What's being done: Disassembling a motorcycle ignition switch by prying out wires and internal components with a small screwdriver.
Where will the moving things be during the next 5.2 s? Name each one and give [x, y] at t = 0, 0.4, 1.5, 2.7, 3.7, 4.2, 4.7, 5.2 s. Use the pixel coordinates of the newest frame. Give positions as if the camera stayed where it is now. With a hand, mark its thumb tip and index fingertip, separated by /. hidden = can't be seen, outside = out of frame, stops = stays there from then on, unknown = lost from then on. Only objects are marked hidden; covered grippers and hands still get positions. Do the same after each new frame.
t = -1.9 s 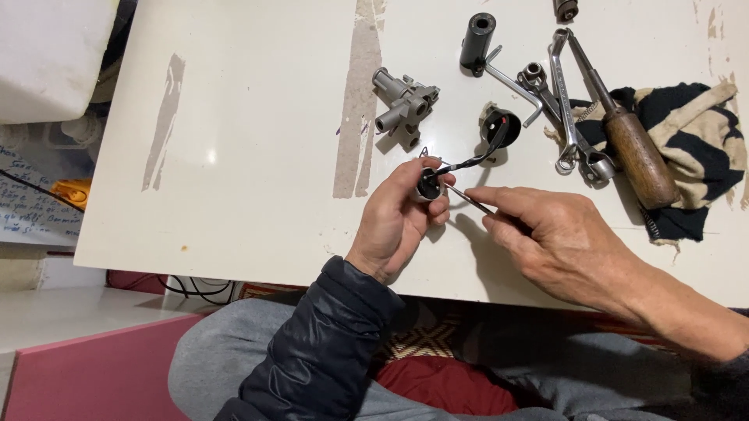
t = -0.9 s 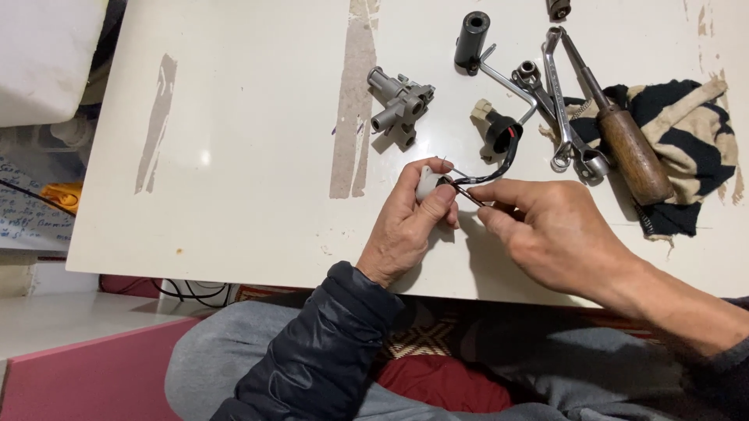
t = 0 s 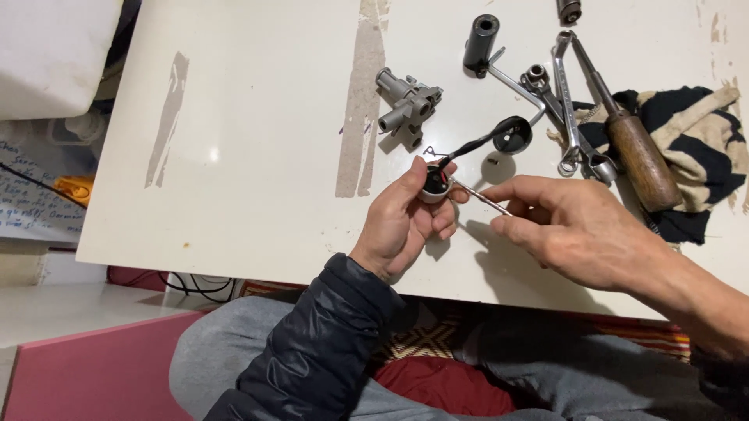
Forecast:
ignition switch with wires, black cap and connector: [435, 184] [442, 189] [450, 188] [453, 203] [455, 199] [447, 199] [453, 204] [461, 203]
small thin screwdriver: [494, 206] [488, 216] [480, 215] [487, 212] [477, 209] [478, 208] [484, 209] [479, 214]
left hand: [414, 159]/[454, 168] [428, 167]/[461, 170] [461, 185]/[473, 192] [452, 179]/[466, 191] [453, 178]/[469, 192] [443, 168]/[464, 190] [451, 177]/[472, 195] [460, 182]/[472, 199]
right hand: [503, 228]/[484, 203] [508, 233]/[486, 215] [522, 224]/[512, 201] [529, 225]/[525, 206] [505, 219]/[504, 199] [514, 216]/[509, 194] [526, 218]/[523, 200] [509, 225]/[510, 210]

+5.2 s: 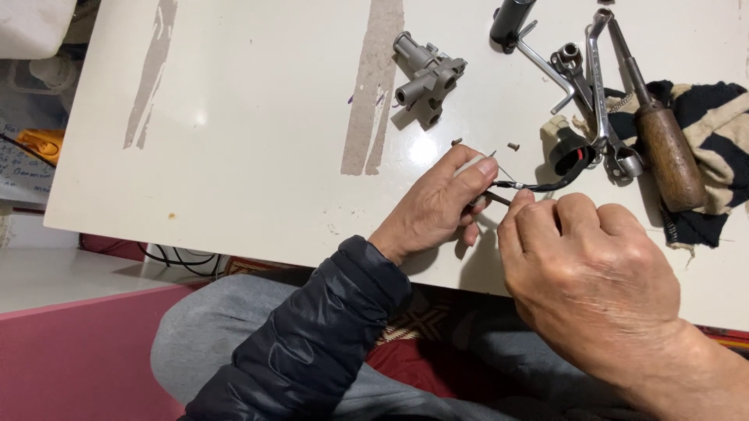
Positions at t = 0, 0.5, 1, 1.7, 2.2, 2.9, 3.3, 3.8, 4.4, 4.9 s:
ignition switch with wires, black cap and connector: [482, 187] [477, 186] [470, 180] [482, 198] [465, 187] [479, 191] [465, 173] [472, 174] [460, 169] [458, 165]
small thin screwdriver: [501, 200] [501, 200] [496, 204] [491, 212] [473, 206] [481, 206] [475, 197] stops
left hand: [486, 164]/[493, 183] [478, 155]/[492, 179] [493, 170]/[488, 184] [485, 167]/[509, 160] [462, 154]/[484, 170] [477, 161]/[493, 178] [460, 144]/[480, 157] [464, 147]/[483, 161] [454, 139]/[475, 149] [455, 136]/[473, 146]
right hand: [534, 214]/[536, 197] [542, 229]/[531, 193] [540, 225]/[520, 204] [558, 250]/[511, 211] [535, 254]/[493, 204] [523, 240]/[507, 203] [522, 243]/[494, 196] [506, 229]/[497, 196] [514, 226]/[491, 190] [523, 230]/[489, 193]

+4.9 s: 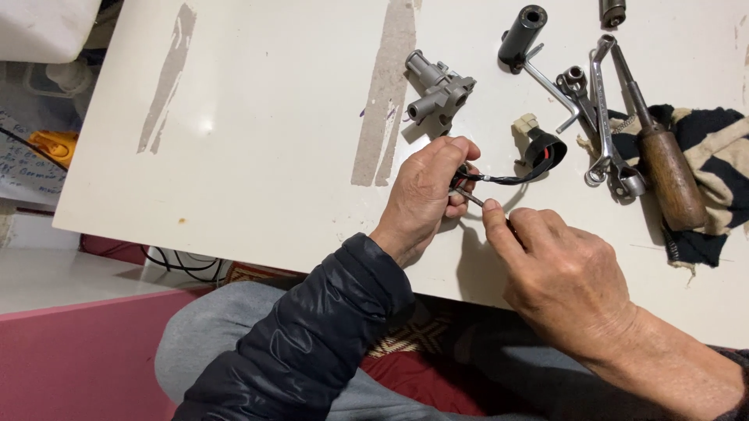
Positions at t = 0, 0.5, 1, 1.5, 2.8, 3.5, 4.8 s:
ignition switch with wires, black cap and connector: [462, 175] [456, 172] [453, 172] [453, 174] [454, 171] [464, 176] [480, 182]
small thin screwdriver: [476, 201] [473, 196] [471, 197] [479, 200] [504, 201] [515, 194] [506, 189]
left hand: [460, 147]/[477, 158] [454, 136]/[471, 152] [451, 135]/[467, 150] [454, 138]/[467, 154] [440, 149]/[476, 134] [457, 154]/[489, 141] [478, 169]/[497, 159]
right hand: [524, 240]/[491, 203] [522, 234]/[488, 201] [515, 230]/[488, 201] [514, 221]/[494, 206] [532, 229]/[510, 204] [541, 222]/[523, 195] [546, 207]/[525, 191]

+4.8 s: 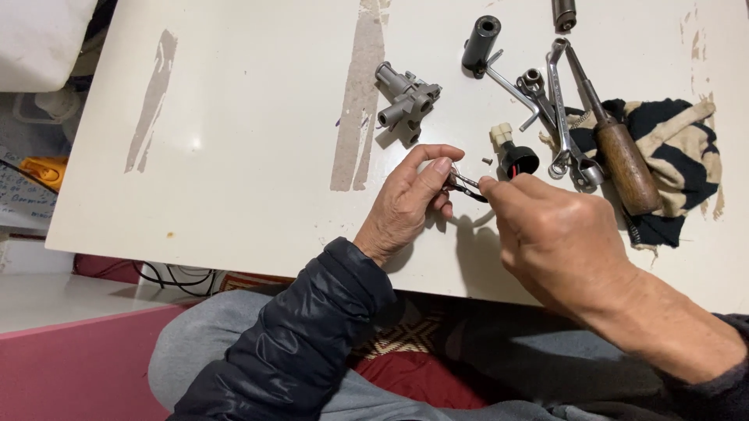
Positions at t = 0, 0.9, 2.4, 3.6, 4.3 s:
small thin screwdriver: [470, 182] [481, 194] [476, 195] [482, 197] [483, 194]
left hand: [443, 165]/[462, 156] [462, 175]/[467, 185] [446, 163]/[464, 166] [437, 163]/[459, 168] [439, 158]/[449, 158]
right hand: [508, 197]/[488, 183] [535, 202]/[502, 188] [506, 215]/[491, 202] [511, 211]/[490, 204] [498, 210]/[486, 202]

